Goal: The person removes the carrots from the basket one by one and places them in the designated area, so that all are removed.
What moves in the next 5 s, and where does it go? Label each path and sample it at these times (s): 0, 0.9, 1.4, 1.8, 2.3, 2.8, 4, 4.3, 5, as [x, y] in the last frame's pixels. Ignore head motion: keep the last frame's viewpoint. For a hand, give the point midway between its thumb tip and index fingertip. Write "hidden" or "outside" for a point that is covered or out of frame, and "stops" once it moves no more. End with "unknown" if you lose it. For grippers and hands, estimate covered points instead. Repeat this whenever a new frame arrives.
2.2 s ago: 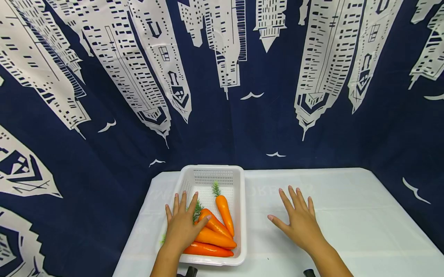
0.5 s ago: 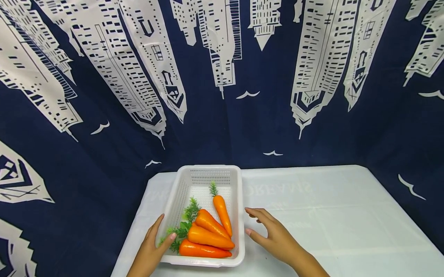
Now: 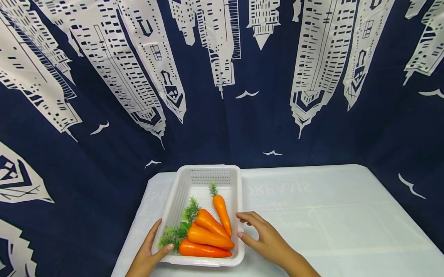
left hand: [171, 230] [171, 237] stops
right hand: [241, 224] [230, 231] [221, 236] [214, 238] [210, 237] [209, 236] [213, 238] [212, 236] [212, 231]

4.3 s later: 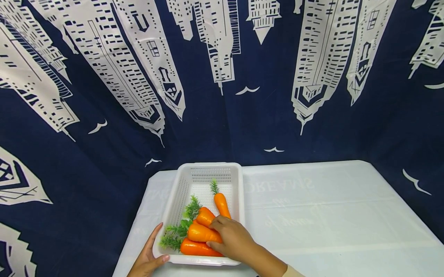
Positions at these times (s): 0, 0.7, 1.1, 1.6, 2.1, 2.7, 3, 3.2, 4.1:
orange toy carrot: [209, 235] [209, 229] [212, 222] [217, 214] [231, 204] [243, 201] [247, 201] [249, 201] [254, 210]
right hand: [213, 235] [213, 230] [216, 225] [221, 216] [235, 207] [246, 203] [250, 202] [253, 202] [258, 208]

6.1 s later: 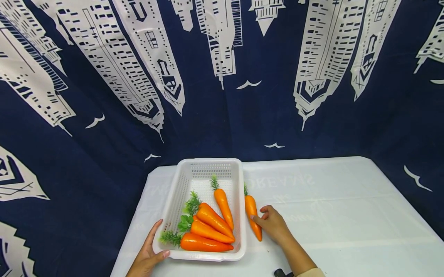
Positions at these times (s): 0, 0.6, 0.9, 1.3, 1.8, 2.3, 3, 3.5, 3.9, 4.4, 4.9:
right hand: [261, 214] [262, 213] [263, 212] [263, 209] [260, 202] [254, 203] [241, 208] [229, 215] [221, 218] [212, 226] [205, 233]

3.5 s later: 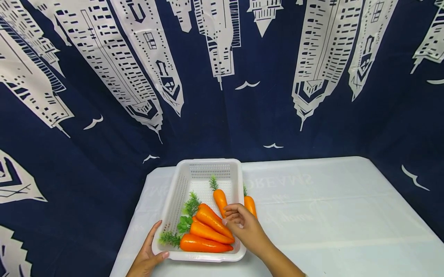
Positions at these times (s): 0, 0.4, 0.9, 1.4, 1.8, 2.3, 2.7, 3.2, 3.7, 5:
right hand: [228, 215] [220, 219] [211, 227] [204, 234] [201, 235] [200, 238] [200, 239] [201, 243] stops

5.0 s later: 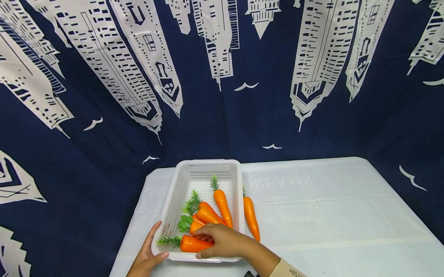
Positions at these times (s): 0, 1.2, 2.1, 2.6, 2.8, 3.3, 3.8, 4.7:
dark orange toy carrot: [202, 245] [201, 240] [205, 223] [209, 216] [212, 214] [224, 208] [238, 205] [259, 208]
right hand: [199, 246] [201, 237] [207, 221] [212, 214] [215, 211] [227, 205] [242, 200] [263, 200]

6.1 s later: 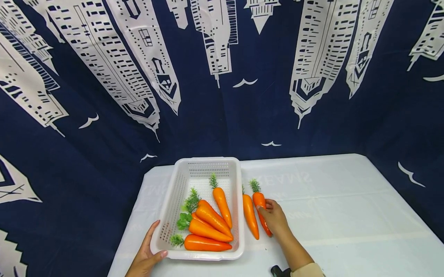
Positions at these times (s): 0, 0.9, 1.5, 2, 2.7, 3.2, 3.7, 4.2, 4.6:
right hand: [266, 203] [267, 204] [268, 206] [268, 207] [269, 203] [267, 197] [257, 198] [247, 202] [238, 206]

